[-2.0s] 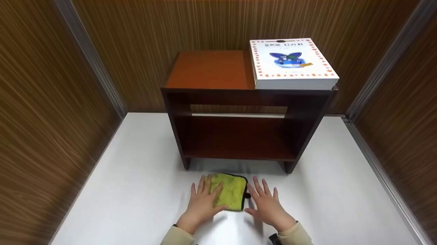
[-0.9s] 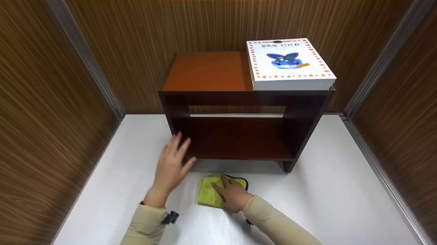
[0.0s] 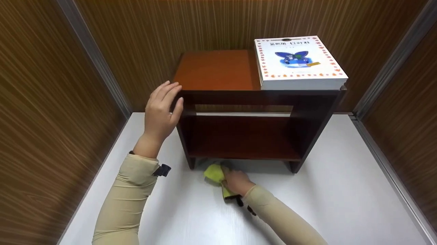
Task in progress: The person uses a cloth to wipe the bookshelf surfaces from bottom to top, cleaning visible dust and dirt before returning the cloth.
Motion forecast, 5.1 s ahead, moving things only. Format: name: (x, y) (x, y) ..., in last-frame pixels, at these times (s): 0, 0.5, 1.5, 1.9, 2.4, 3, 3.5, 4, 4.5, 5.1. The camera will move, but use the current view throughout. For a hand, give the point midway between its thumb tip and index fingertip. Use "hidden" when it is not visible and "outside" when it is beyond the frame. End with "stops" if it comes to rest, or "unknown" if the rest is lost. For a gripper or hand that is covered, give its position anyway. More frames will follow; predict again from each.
green cloth with black trim: (223, 180) (211, 170) (199, 167) (200, 172) stops
left hand: (186, 91) (203, 90) (216, 99) unknown
right hand: (225, 172) (213, 165) (201, 152) (201, 161) unknown

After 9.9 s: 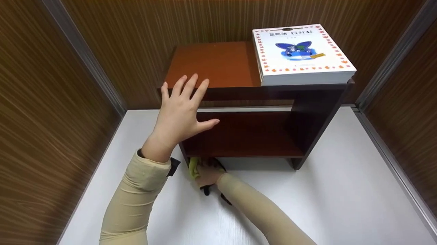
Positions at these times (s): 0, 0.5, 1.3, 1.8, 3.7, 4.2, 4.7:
green cloth with black trim: (197, 169) (198, 166) (203, 180) (199, 173) (197, 165) (195, 167) (194, 176)
left hand: (217, 100) (212, 94) (206, 96) stops
right hand: (202, 167) (199, 159) (201, 177) (200, 173) (199, 149) (195, 159) (197, 177)

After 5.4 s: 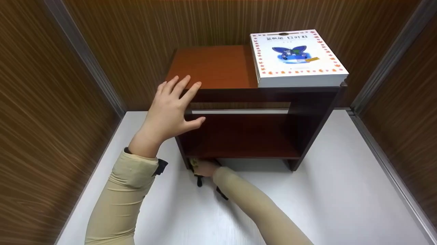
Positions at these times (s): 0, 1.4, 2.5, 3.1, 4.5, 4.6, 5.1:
green cloth with black trim: hidden (237, 179) (237, 179) (237, 179) (245, 181) (246, 180) (271, 183)
left hand: (206, 99) (205, 99) (206, 97) (206, 93) (256, 185) (259, 183) (274, 167)

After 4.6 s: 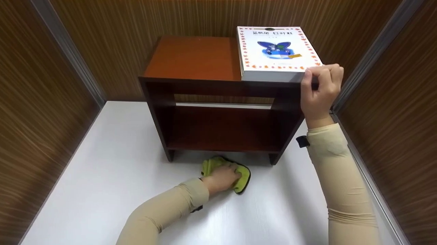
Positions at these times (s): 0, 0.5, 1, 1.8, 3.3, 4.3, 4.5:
green cloth with black trim: (227, 173) (252, 176) (276, 168) (274, 160) (270, 163) (268, 170) (267, 169)
left hand: (240, 176) (256, 160) (280, 163) (282, 164) (281, 167) (279, 173) (280, 172)

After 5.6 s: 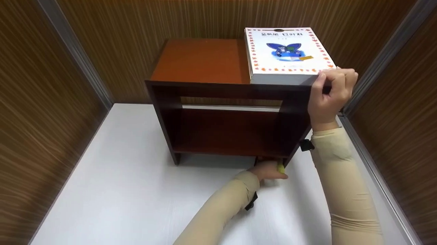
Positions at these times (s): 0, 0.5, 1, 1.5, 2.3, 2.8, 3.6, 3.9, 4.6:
green cloth with black trim: (279, 167) (275, 172) (275, 174) (278, 171) (277, 182) (232, 134) (191, 137) (191, 138) (195, 119)
left hand: (289, 169) (289, 177) (284, 174) (279, 169) (280, 185) (239, 143) (210, 140) (208, 140) (210, 116)

